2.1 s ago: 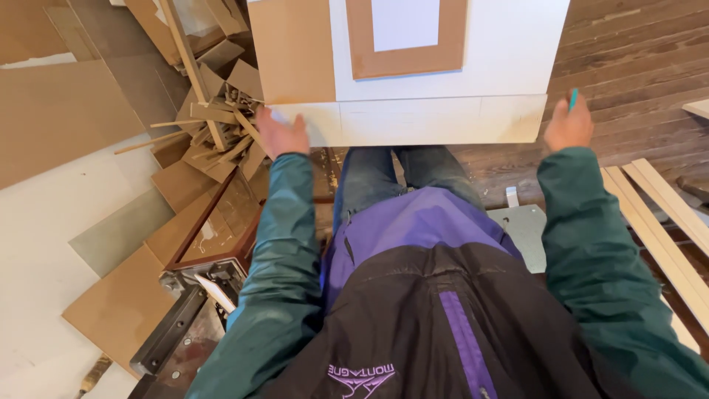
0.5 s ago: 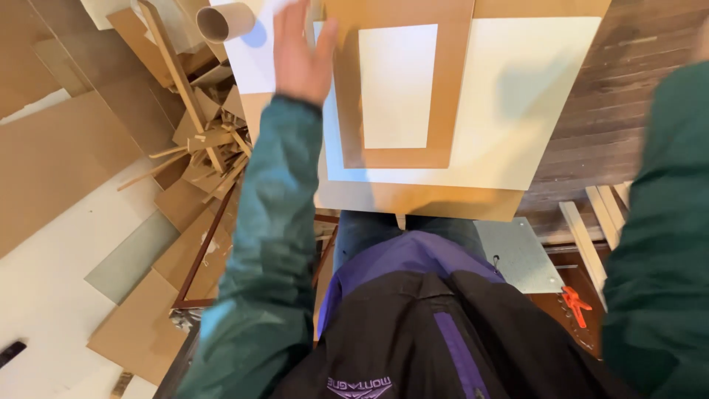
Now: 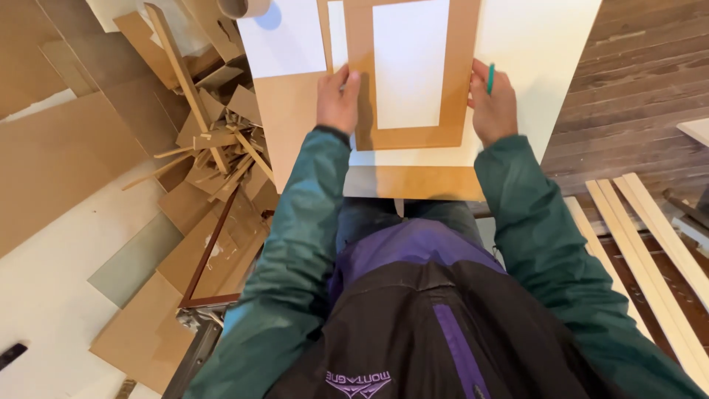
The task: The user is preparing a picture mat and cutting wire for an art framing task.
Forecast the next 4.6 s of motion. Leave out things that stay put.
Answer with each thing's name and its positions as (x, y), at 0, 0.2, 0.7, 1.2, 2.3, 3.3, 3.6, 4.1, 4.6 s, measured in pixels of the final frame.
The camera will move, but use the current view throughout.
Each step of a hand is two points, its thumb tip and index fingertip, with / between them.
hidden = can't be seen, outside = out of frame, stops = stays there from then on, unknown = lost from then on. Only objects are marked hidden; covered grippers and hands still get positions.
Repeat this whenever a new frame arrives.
framed picture with brown-taped back: (410, 64) (424, 68) (448, 92) (445, 97) (445, 97) (445, 97) (445, 97) (414, 66) (419, 87)
white mat board: (460, 75) (460, 75) (460, 75) (456, 86) (440, 126) (410, 95) (411, 100) (406, 122) (406, 122)
teal pencil: (490, 79) (505, 72) (454, 31) hidden (530, 151) (505, 111) (547, 100) (496, 103) (496, 103)
left hand: (356, 77)/(346, 66) (371, 99)/(363, 88) (430, 156)/(432, 149) (427, 170)/(423, 164) (378, 151)/(361, 134) (347, 104)/(330, 86) (340, 108)/(328, 90) (356, 105)/(350, 84) (354, 106)/(358, 102)
right hand: (480, 78)/(474, 63) (496, 67)/(485, 53) (473, 30)/(460, 25) (516, 16)/(509, 15) (523, 137)/(520, 128) (498, 105)/(493, 95) (529, 96)/(533, 90) (476, 103)/(484, 88) (480, 97)/(474, 95)

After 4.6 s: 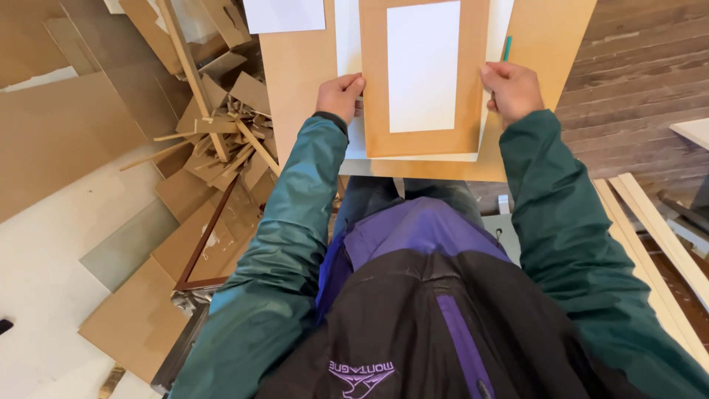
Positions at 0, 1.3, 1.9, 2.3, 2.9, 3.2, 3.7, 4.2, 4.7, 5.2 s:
framed picture with brown-taped back: (423, 67) (440, 105) (443, 101) (421, 86) (413, 57) (414, 51) stops
left hand: (360, 76)/(363, 74) (357, 105)/(356, 75) (345, 125)/(351, 103) (360, 111)/(357, 84) (360, 87)/(356, 53) (360, 83)/(354, 49) (359, 136)/(354, 122) (359, 127)/(353, 120) (358, 113)/(354, 106) (359, 117)/(355, 110)
right hand: (487, 65)/(480, 65) (536, 109)/(522, 81) (528, 119)/(527, 98) (478, 110)/(484, 88) (465, 77)/(471, 47) (465, 79)/(472, 46) (457, 132)/(464, 123) (457, 127)/(463, 120) stops

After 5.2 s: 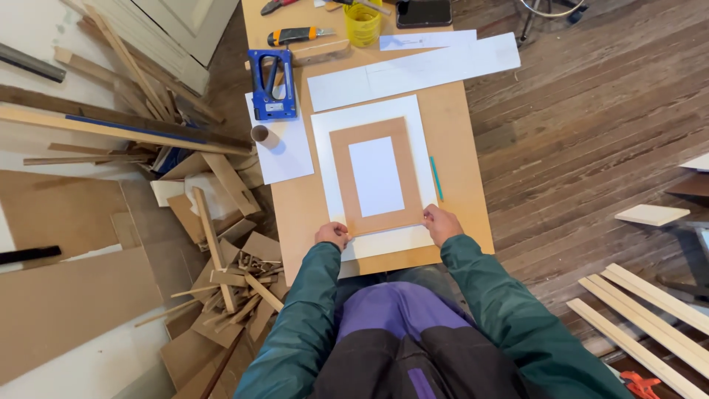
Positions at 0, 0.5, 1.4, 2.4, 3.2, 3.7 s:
left hand: (350, 237)/(346, 232) (350, 236)/(347, 232) (351, 231)/(348, 228) (413, 243)/(399, 244) (607, 181)/(609, 175) (686, 46)/(685, 47)
right hand: (423, 221)/(427, 216) (424, 221)/(427, 215) (424, 216)/(427, 211) (507, 290)/(508, 299) (700, 188)/(689, 191) outside

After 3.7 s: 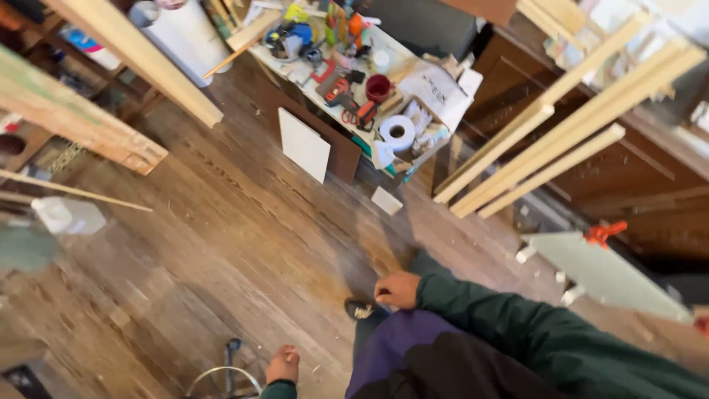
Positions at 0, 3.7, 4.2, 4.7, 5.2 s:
right hand: (379, 302)/(379, 299) outside unknown

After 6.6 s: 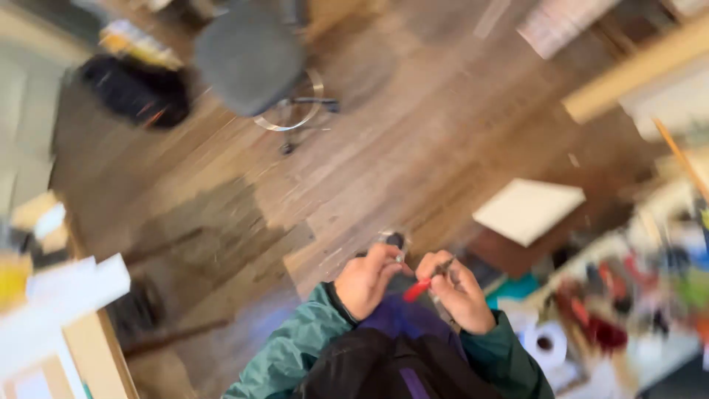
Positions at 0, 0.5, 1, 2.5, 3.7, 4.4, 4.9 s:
red-handled pliers: (428, 282) (299, 273) (178, 318) outside outside outside hidden
coil of silver wire: (393, 253) (279, 297) (164, 345) (9, 397) outside outside hidden
left hand: (392, 262)/(393, 242) (282, 292)/(282, 286) (160, 356)/(164, 346) outside outside outside outside
right hand: (431, 278)/(427, 278) (280, 289)/(279, 280) (162, 339)/(170, 334) outside/(4, 373) outside outside outside

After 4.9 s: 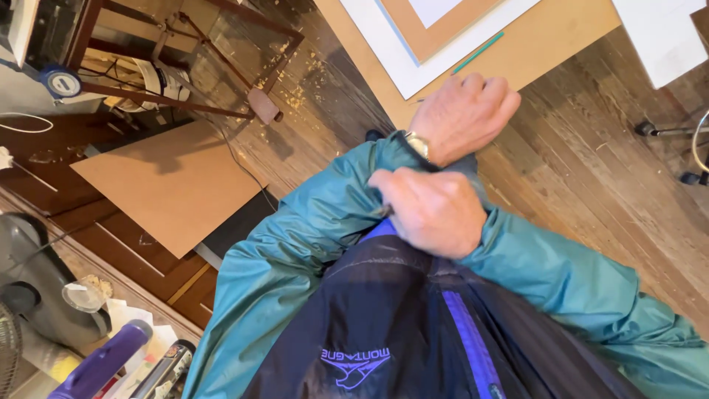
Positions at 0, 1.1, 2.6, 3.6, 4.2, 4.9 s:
red-handled pliers: hidden (504, 180) (524, 139) (392, 72) (425, 81) (420, 81)
coil of silver wire: hidden (453, 119) (338, 70) outside outside outside
left hand: (496, 114)/(497, 103) (403, 99)/(405, 86) (336, 44)/(339, 42) outside outside outside
right hand: (390, 203)/(373, 182) (487, 157)/(489, 156) (515, 123)/(510, 127) (389, 55)/(386, 59) (420, 67)/(416, 71) (418, 65)/(417, 68)

